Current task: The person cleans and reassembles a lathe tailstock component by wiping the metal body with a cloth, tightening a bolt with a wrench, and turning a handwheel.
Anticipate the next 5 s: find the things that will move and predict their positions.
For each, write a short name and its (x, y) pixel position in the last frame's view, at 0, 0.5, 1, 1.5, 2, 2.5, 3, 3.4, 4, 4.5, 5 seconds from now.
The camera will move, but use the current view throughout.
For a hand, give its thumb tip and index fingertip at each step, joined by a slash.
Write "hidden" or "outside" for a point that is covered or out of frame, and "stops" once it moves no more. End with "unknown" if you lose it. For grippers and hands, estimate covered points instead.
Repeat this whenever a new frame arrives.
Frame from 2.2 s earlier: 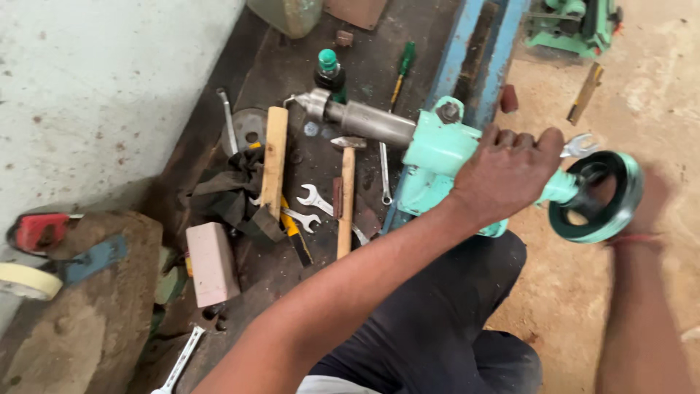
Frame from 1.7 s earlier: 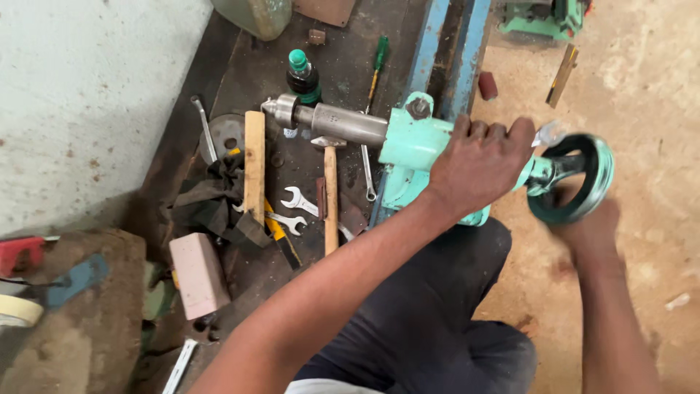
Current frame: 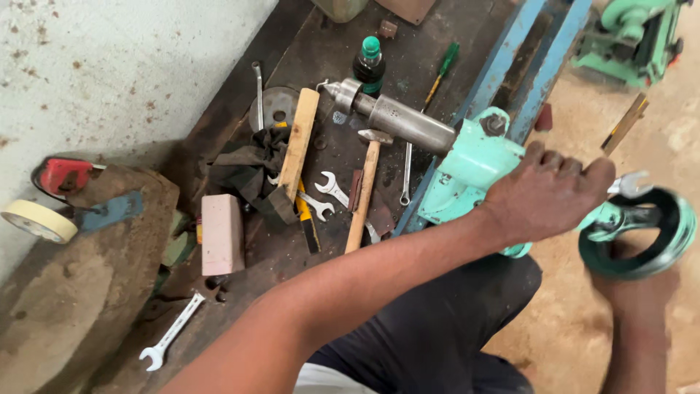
mint green lathe tailstock: (490, 164) (482, 163) (501, 136) (511, 143) (539, 144) (493, 179) (482, 178) (487, 172) (493, 172) (491, 172) (484, 176)
black handwheel: (637, 232) (628, 239) (662, 204) (657, 196) (689, 205) (653, 242) (631, 242) (633, 241) (637, 248) (635, 248) (621, 247)
silver open-ended wrench: (623, 186) (619, 189) (648, 159) (634, 167) (657, 176) (617, 209) (609, 201) (617, 198) (629, 207) (627, 205) (614, 207)
left hand: (600, 184)/(584, 175) (601, 192)/(581, 177) (608, 164)/(606, 140) (608, 176)/(600, 163) (628, 185)/(621, 166) (606, 218)/(577, 201) (603, 206)/(570, 189) (612, 204)/(580, 188) (620, 211)/(590, 191) (617, 214)/(587, 191) (610, 217)/(582, 198)
right hand: (608, 241)/(614, 237) (602, 273)/(616, 263) (612, 233)/(632, 239) (566, 261)/(599, 237) (591, 273)/(629, 244) outside (677, 242)/(676, 228) (674, 228)/(674, 213) (644, 295)/(648, 275) (683, 295)/(680, 276) (698, 272)/(692, 254)

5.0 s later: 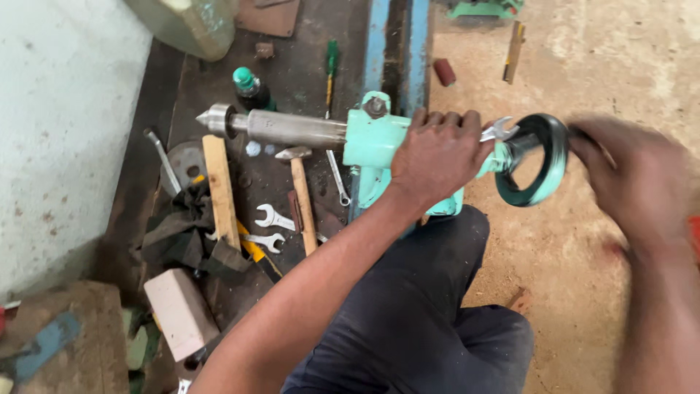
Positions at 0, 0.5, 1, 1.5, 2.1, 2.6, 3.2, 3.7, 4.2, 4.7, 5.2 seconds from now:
mint green lathe tailstock: (388, 144) (395, 140) (410, 120) (429, 135) stops
black handwheel: (532, 160) (542, 158) (552, 132) (549, 135) stops
silver open-ended wrench: (493, 132) (505, 129) (514, 120) (344, 191) (329, 196) (351, 214) (348, 225) (332, 209) (330, 208) (329, 210) (324, 207)
dark grey cloth: (186, 235) (186, 235) (186, 235) (186, 235) (200, 189) (309, 129) (362, 139) (206, 76) (359, 151) (360, 142) (343, 137)
long pale wooden block: (220, 188) (220, 188) (220, 188) (220, 188) (230, 206) (237, 251) stops
left hand: (494, 143)/(466, 135) (504, 135)/(473, 130) (508, 141)/(492, 118) (278, 223)/(268, 199) (161, 193)/(161, 203) (333, 173)/(330, 92) (343, 136)/(344, 116) (201, 83)/(204, 48) (346, 167)/(347, 81) (339, 141)/(338, 119) (345, 143)/(338, 143)
right hand: (581, 161)/(571, 148) (548, 153)/(546, 135) (547, 211)/(556, 188) (342, 210)/(340, 221) (326, 213)/(329, 219) (342, 217)/(340, 219) (342, 225)/(336, 224) (338, 224)/(338, 220) (336, 224)/(336, 226) (330, 223)/(331, 218) (329, 219)/(329, 221)

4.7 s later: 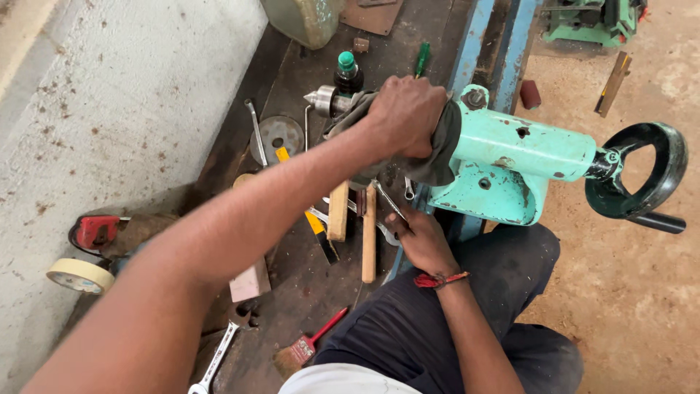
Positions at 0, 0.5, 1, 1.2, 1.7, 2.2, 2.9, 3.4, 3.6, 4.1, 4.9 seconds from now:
mint green lathe tailstock: (505, 148) (505, 148) (505, 148) (505, 148) (505, 148) (490, 144) (479, 147) (471, 147) (473, 148) (467, 150) (474, 150)
silver open-ended wrench: (390, 202) (386, 199) (390, 206) (393, 203) (389, 200) (537, 54) (516, 64) stops
dark grey cloth: (435, 142) (418, 136) (397, 124) (399, 124) (416, 148) (427, 136) (410, 153) (367, 155) (377, 153) (390, 131) (425, 150)
left hand: (416, 137)/(420, 117) (421, 140)/(413, 141) (416, 134)/(425, 108) (420, 129)/(430, 100) (411, 160)/(403, 161) (417, 148)/(418, 124) (392, 145)/(398, 123) (350, 145)/(344, 124) (365, 149)/(364, 122) (415, 139)/(422, 112) (416, 157)/(409, 130)
right hand: (389, 214)/(390, 212) (389, 211)/(387, 214) (387, 214)/(392, 221) (393, 214)/(390, 215) (393, 216)/(395, 222) (521, 76)/(514, 98) (513, 85)/(517, 99) (515, 89)/(521, 111) (520, 87)/(525, 106) (514, 89)/(520, 116) (515, 86)/(519, 102)

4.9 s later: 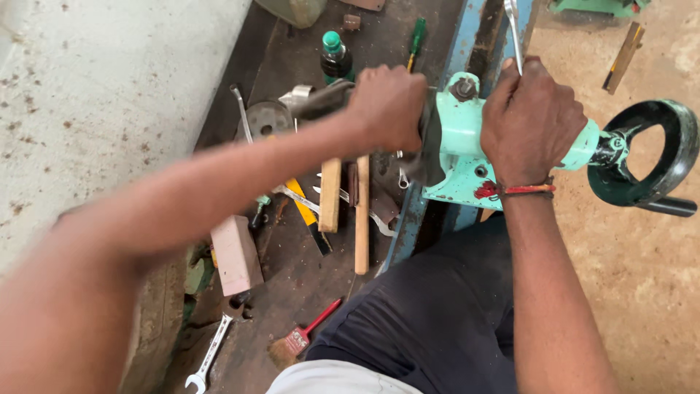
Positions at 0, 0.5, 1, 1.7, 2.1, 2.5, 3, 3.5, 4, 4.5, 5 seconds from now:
mint green lathe tailstock: (470, 134) (467, 131) (476, 128) (547, 166) (474, 140) (471, 133) (508, 131) (467, 110) (454, 121) (498, 144) (450, 118)
black handwheel: (643, 153) (643, 153) (643, 153) (649, 169) (653, 151) (646, 133) (631, 155) (643, 167) (623, 167) (612, 175) (625, 157)
silver open-ended wrench: (515, 39) (509, 38) (523, 35) outside outside outside outside outside outside outside outside
dark grey cloth: (416, 137) (378, 119) (341, 125) (487, 182) (553, 153) (557, 137) (502, 141) (543, 153) (527, 154) (444, 135) (537, 158)
left hand: (407, 144)/(399, 114) (376, 114)/(387, 88) (327, 122)/(338, 79) (472, 206)/(507, 132) (601, 168)/(571, 118) (588, 168)/(619, 120) (511, 172)/(534, 106) (588, 162)/(570, 115) (548, 163)/(533, 115) (454, 181)/(456, 128) (556, 164)/(559, 99)
right hand: (512, 63)/(517, 81) (510, 62)/(515, 71) (517, 61)/(524, 87) outside outside/(699, 153) outside/(683, 140) outside/(678, 149) outside/(670, 166) outside/(672, 150) (696, 145)/(668, 143) (699, 142)/(669, 142)

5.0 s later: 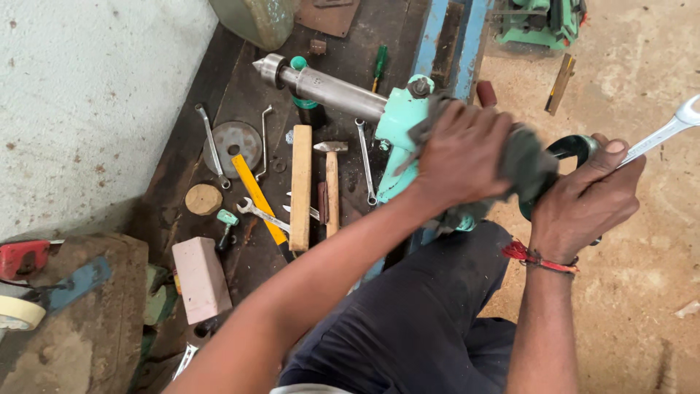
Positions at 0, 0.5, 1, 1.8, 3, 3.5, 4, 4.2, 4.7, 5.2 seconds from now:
mint green lathe tailstock: (416, 129) (433, 135) (443, 154) (439, 148) (456, 181) (456, 181) (431, 142) (443, 152) stops
black handwheel: (563, 164) (558, 173) (558, 179) (563, 182) (570, 209) (570, 209) (566, 197) stops
silver open-ended wrench: (651, 142) (650, 147) (655, 160) (656, 162) (339, 213) (311, 295) stops
dark grey cloth: (492, 164) (493, 150) (439, 202) (446, 164) (269, 241) stops
left hand: (509, 173)/(507, 116) (474, 189)/(508, 175) (411, 205)/(426, 194) (467, 168)/(479, 121) (342, 200)/(349, 209) (460, 195)/(480, 142) (481, 179)/(500, 141) (476, 218)/(486, 173) (378, 159)/(382, 169) (390, 158)/(382, 164)
right hand: (618, 150)/(596, 152) (619, 149)/(597, 148) (615, 168)/(601, 157) (614, 171)/(599, 156) (401, 232)/(402, 226) (581, 252)/(599, 223) (533, 235)/(554, 231) (533, 229)/(553, 231) (535, 227)/(549, 228) (539, 225)/(550, 227)

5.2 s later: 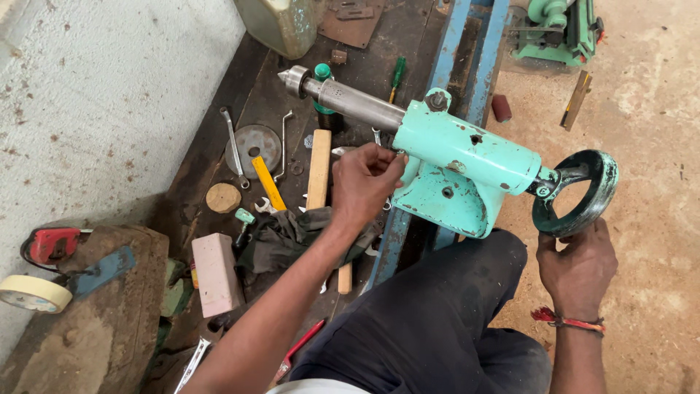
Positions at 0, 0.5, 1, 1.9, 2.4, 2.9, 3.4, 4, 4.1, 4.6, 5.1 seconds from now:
mint green lathe tailstock: (459, 153) (431, 141) (435, 140) (432, 141) (436, 142) (437, 144) (435, 150) (435, 147) (434, 151) (437, 156) (434, 147)
black handwheel: (575, 194) (561, 188) (570, 189) (564, 190) (571, 198) (573, 198) (575, 199) (581, 203) (574, 209) (579, 204) (585, 188)
left hand: (405, 158)/(396, 164) (480, 182)/(510, 139) (489, 168)/(501, 146) (490, 183)/(502, 149) (493, 180)/(507, 149) (495, 186)/(509, 152) (496, 197)/(511, 154) (494, 201)/(512, 159) (494, 205)/(511, 164) (494, 210)/(511, 168) (494, 197)/(511, 152)
right hand: (548, 230)/(559, 232) (543, 231)/(571, 245) (577, 229)/(596, 231) (580, 218)/(594, 231) (572, 230)/(586, 239) (560, 227)/(576, 236) (564, 231)/(582, 246) (551, 234)/(561, 232) (552, 205)/(563, 207) (576, 191)/(580, 206) (587, 184)/(598, 193)

